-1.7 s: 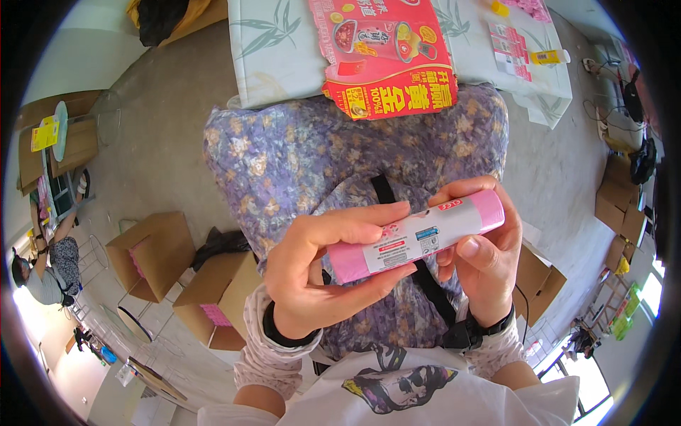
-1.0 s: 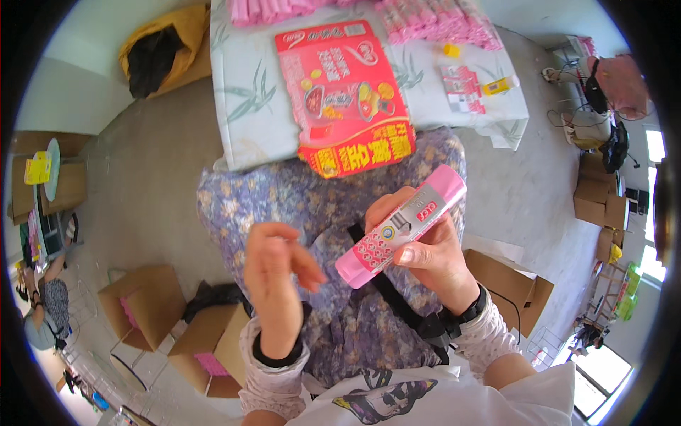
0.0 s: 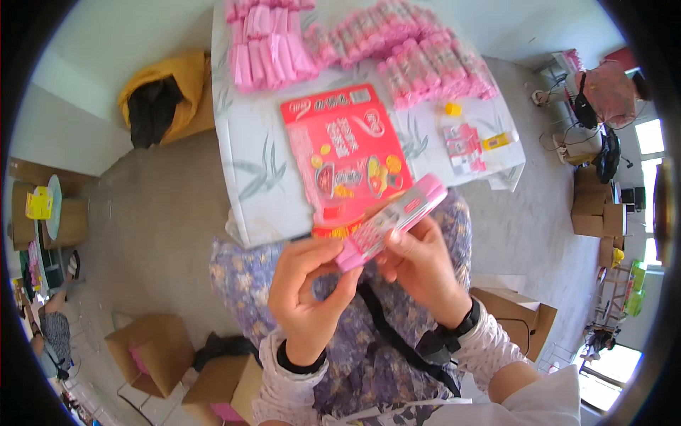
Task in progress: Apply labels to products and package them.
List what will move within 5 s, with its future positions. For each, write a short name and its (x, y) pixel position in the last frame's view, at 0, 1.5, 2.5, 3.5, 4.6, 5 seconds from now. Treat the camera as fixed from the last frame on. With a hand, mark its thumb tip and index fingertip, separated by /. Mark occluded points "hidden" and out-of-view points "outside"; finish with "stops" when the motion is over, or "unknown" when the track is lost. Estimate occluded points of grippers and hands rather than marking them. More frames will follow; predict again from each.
paper label with white back: hidden hidden (418, 182) (339, 207) stops
yellow glue stick: (499, 141) (499, 141) (499, 141) (499, 141) (332, 179) (322, 177)
left hand: (354, 266)/(337, 242) (279, 178)/(272, 209) (340, 243)/(324, 247) (329, 222)/(324, 209) stops
right hand: (390, 233)/(376, 215) (444, 118)/(449, 124) (441, 199)/(440, 195) (361, 218)/(371, 209) (336, 185)/(341, 162) (327, 180)/(328, 155)

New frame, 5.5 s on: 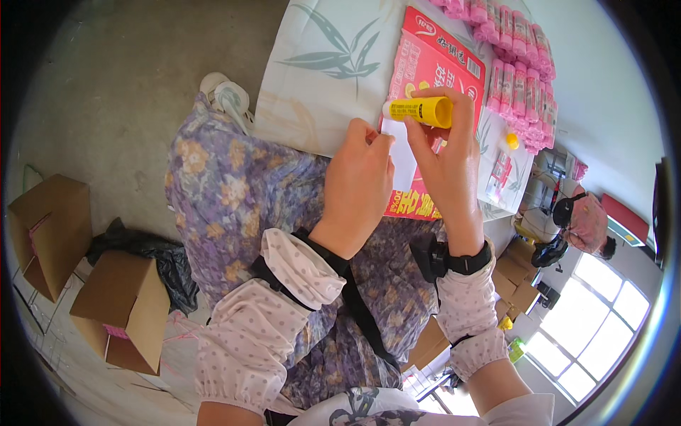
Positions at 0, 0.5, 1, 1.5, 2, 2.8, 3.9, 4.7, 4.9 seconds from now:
yellow glue stick: (418, 111) (431, 117) (452, 126) (444, 115) (455, 126) (427, 121) (446, 122) (428, 109) (452, 125)
right hand: (411, 119)/(433, 94) (422, 122)/(451, 104) (441, 129)/(466, 114) (436, 117)/(465, 105) (445, 127)/(471, 114) (413, 126)/(442, 108) (441, 124)/(470, 110) (415, 115)/(444, 98) (444, 127)/(472, 113)

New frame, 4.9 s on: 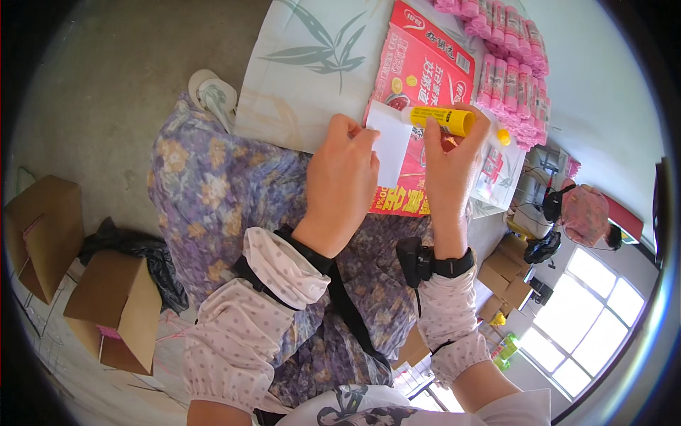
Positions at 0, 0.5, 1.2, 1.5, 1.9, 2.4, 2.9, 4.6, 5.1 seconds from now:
yellow glue stick: (438, 119) (408, 113) (451, 135) (524, 189) (513, 215) (520, 193) (512, 182) hidden (521, 192)
pink bag roll: hidden hidden hidden hidden outside outside outside (424, 388) (414, 373)
left hand: (369, 155)/(373, 136) (369, 153)/(372, 135) (363, 151)/(367, 134) (358, 152)/(359, 134) outside outside outside (376, 361)/(372, 329) (374, 352)/(369, 318)
right hand: (432, 122)/(460, 107) (400, 118)/(432, 101) (449, 137)/(472, 127) (531, 201)/(525, 182) (509, 225)/(506, 208) (512, 188)/(514, 186) (498, 177)/(509, 177) (413, 357)/(420, 353) (408, 363)/(396, 312)

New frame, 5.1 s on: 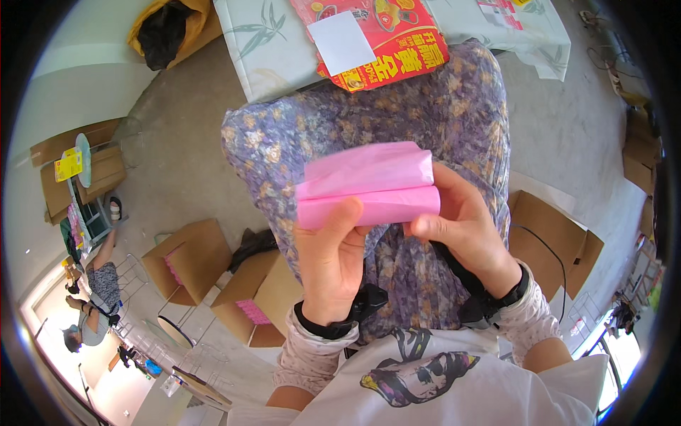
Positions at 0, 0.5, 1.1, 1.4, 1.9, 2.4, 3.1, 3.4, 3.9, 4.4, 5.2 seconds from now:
pink bag roll: (368, 203) (383, 247) (383, 238) (372, 228) (367, 229) (377, 226) (365, 226) (360, 188) (346, 73) (345, 51) (345, 56)
left hand: (354, 202)/(344, 168) (332, 199)/(330, 192) (286, 229)/(321, 185) (362, 237)/(359, 209) (367, 243)/(358, 216) (364, 235)/(361, 210) (351, 242)/(347, 219) (359, 209)/(350, 182) (334, 89)/(339, 86) (334, 69)/(325, 63) (349, 95)/(357, 91)
right hand: (415, 217)/(401, 164) (413, 240)/(407, 205) (412, 209)/(403, 190) (395, 226)/(386, 189) (392, 231)/(389, 199) (399, 235)/(399, 199) (408, 241)/(404, 208) (402, 199)/(400, 165) (389, 77)/(388, 64) (376, 53)/(378, 44) (373, 53)/(376, 45)

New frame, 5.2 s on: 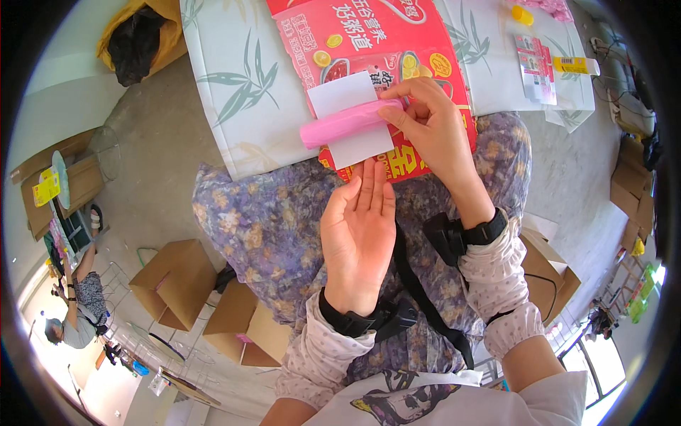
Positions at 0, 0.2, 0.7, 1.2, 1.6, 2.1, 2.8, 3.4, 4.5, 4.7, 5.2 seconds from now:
paper label with white back: (348, 111) (350, 105) (344, 100) (346, 102) (347, 103) (348, 106) (347, 101) (354, 107) (322, 126) (334, 350) (391, 396)
pink bag roll: (351, 124) (353, 124) (359, 120) (355, 116) (357, 120) (353, 123) (359, 120) (350, 116) (308, 125) (345, 323) (394, 364)
left hand: (353, 180)/(360, 161) (370, 168)/(360, 146) (351, 132)/(347, 127) (349, 126)/(342, 118) (370, 155)/(365, 130) (365, 167)/(374, 158) (357, 130)/(358, 124) (349, 111)/(340, 89) (372, 256)/(374, 179) (279, 365)/(357, 307) (381, 380)/(393, 351)
right hand: (385, 113)/(389, 100) (385, 113)/(391, 99) (386, 115)/(391, 102) (387, 114)/(390, 100) (386, 112)/(391, 100) (387, 113)/(392, 101) (388, 114)/(391, 101) (389, 126)/(388, 106) (377, 143)/(349, 86) (402, 311)/(389, 317) (406, 361)/(403, 377)

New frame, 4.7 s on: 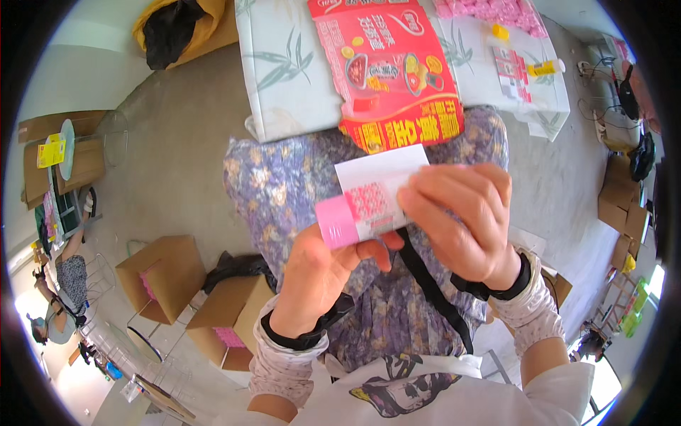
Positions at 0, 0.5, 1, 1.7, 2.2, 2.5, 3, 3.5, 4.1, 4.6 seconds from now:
paper label with white back: (381, 192) (411, 289) (413, 288) (435, 297) (417, 347) (412, 347) (417, 346) (433, 336) (419, 283) (410, 285)
pink bag roll: (378, 208) (413, 290) (410, 289) (432, 297) (423, 331) (419, 332) (420, 333) (429, 328) (419, 282) (408, 284)
left hand: (318, 237)/(385, 203) (404, 299)/(411, 274) (402, 295)/(407, 274) (376, 294)/(400, 267) (369, 315)/(387, 291) (357, 323)/(377, 297) (367, 312)/(374, 307) (377, 324)/(375, 317) (376, 290)/(371, 241) (394, 287)/(399, 268)
right hand: (420, 217)/(416, 191) (420, 299)/(422, 306) (442, 306)/(505, 230) (443, 303)/(445, 282) (431, 346)/(434, 357) (427, 347)/(431, 358) (424, 347)/(430, 350) (439, 350)/(448, 325) (439, 268)/(440, 257) (423, 277)/(424, 265)

